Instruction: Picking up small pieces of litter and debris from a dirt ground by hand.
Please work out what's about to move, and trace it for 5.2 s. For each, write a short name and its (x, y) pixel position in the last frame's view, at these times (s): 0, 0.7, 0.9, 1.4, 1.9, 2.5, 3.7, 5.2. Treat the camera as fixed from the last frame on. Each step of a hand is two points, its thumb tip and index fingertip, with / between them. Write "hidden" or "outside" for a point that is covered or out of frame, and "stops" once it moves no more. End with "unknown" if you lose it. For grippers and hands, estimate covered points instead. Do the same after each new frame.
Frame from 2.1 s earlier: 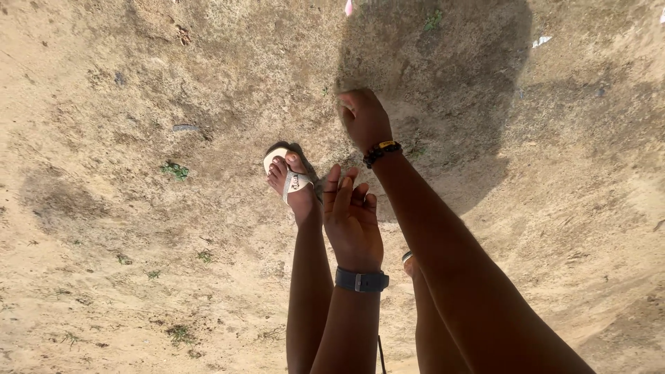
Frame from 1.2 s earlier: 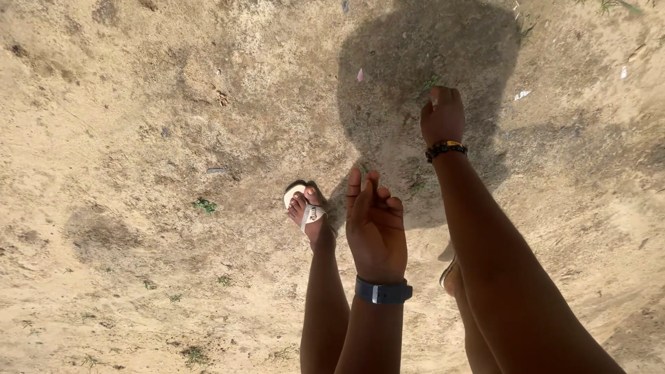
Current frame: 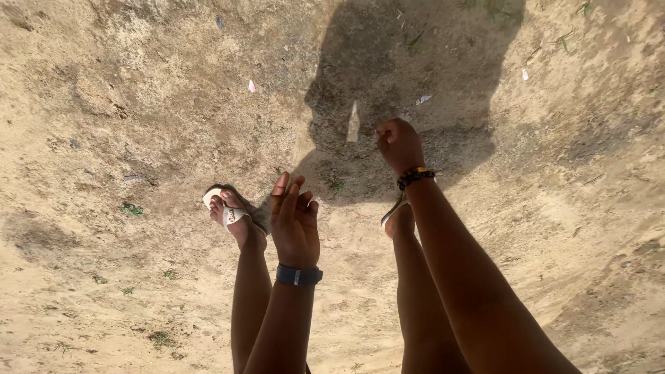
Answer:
left hand: (291, 192)/(286, 175) (473, 131)/(460, 110) (448, 87)/(437, 67) (425, 29)/(409, 18) (450, 2)/outside (400, 8)/outside (429, 19)/(414, 5) (450, 26)/(439, 10)
right hand: (383, 137)/(384, 123) (489, 110)/(490, 92) (442, 84)/(445, 66) (398, 58)/(409, 48) (401, 60)/(409, 68) (414, 40)/(418, 45) (453, 13)/(463, 11) (477, 23)/(474, 29)

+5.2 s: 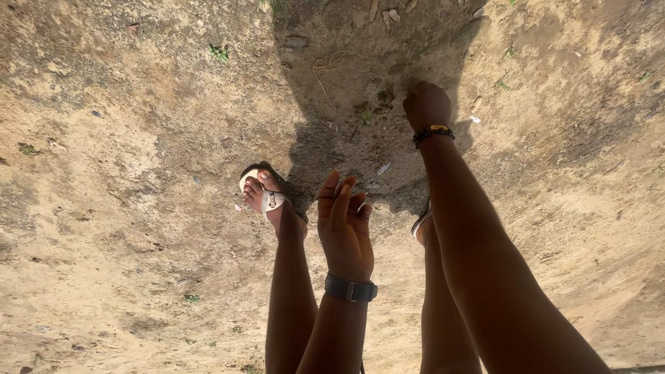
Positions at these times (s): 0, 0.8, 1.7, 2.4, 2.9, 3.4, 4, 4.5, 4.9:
left hand: (342, 195)/(334, 176) (335, 187)/(327, 168) (335, 181)/(327, 164) (276, 173)/(269, 157) (243, 169)/(238, 153) (231, 172)/(228, 155) (229, 172)/(227, 155) (220, 167)/(216, 152) (213, 165)/(209, 149)
right hand: (413, 95)/(412, 99) (373, 67)/(381, 62) (421, 45)/(426, 47) (290, 19)/outside outside (290, 28)/(287, 6) (300, 5)/outside (291, 11)/(304, 10) (286, 71)/(298, 71)

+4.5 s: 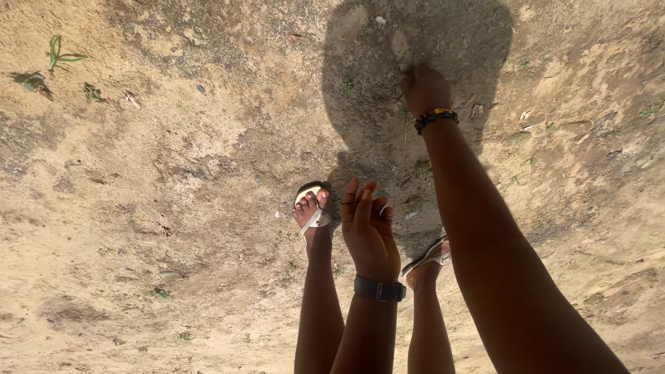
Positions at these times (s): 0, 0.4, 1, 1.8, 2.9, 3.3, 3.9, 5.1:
left hand: (365, 196)/(355, 180) (363, 194)/(353, 177) (361, 195)/(351, 178) (357, 198)/(348, 181) (448, 251)/(441, 231) (531, 312)/(524, 291) (616, 270)/(605, 250) (575, 222)/(562, 206)
right hand: (409, 78)/(415, 80) (393, 123)/(398, 125) (379, 86)/(383, 86) (343, 88)/(355, 85) (468, 222)/(463, 212) (540, 272)/(535, 262) (578, 234)/(565, 241) (509, 179)/(508, 179)

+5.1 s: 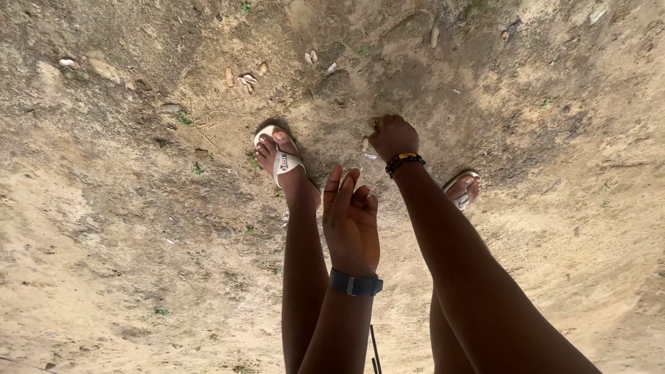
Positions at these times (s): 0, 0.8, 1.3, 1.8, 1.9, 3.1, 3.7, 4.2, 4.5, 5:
left hand: (345, 186)/(338, 168) (343, 179)/(339, 160) (342, 177)/(338, 158) (340, 182)/(334, 162) (338, 179)/(332, 160) (300, 160)/(295, 142) (313, 150)/(306, 130) (337, 136)/(333, 116) (349, 129)/(345, 109) (374, 117)/(368, 96)
right hand: (375, 129)/(381, 128) (405, 110)/(407, 111) (397, 149)/(394, 140) (406, 150)/(410, 133) (383, 117)/(392, 105) (357, 52)/(371, 42) (379, 83)/(379, 74) (466, 13)/(480, 1) (467, 13)/(481, 16) (427, 84)/(428, 75)

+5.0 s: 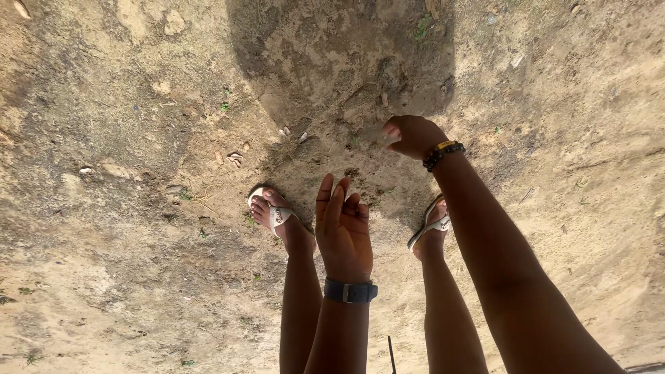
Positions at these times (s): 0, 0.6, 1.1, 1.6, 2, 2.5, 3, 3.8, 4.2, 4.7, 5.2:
left hand: (335, 195)/(329, 176) (335, 193)/(329, 176) (333, 189)/(325, 170) (336, 191)/(327, 172) (341, 190)/(333, 172) (343, 182)/(335, 165) (346, 180)/(337, 161) (375, 238)/(357, 211) (388, 183)/(358, 139) outside outside
right hand: (384, 142)/(384, 133) (418, 41)/(425, 32) (418, 67)/(426, 76) (428, 63)/(424, 61) (418, 30)/(425, 23) (404, 67)/(403, 68) (385, 68)/(388, 68) (484, 200)/(497, 205) (475, 132)/(476, 74) outside outside

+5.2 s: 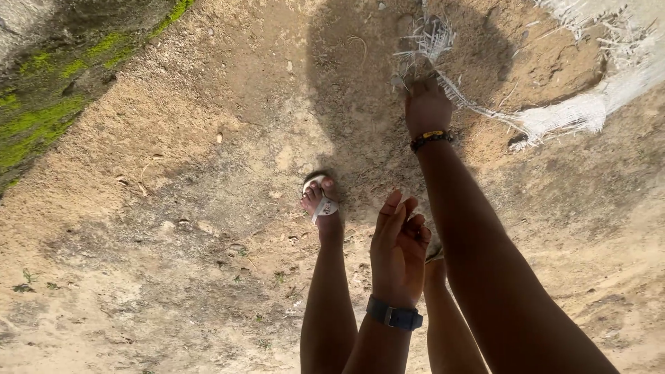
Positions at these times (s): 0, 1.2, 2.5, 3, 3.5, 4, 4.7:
left hand: (396, 211)/(397, 192) (393, 208)/(393, 189) (586, 343)/(578, 322) outside outside/(659, 163) (659, 165)/(642, 151) (664, 173)/(644, 160)
right hand: (407, 94)/(415, 87) (412, 85)/(416, 82) (574, 299)/(572, 299) (642, 245)/(635, 232) (578, 138)/(575, 130) (524, 124)/(519, 128) (574, 137)/(572, 132)

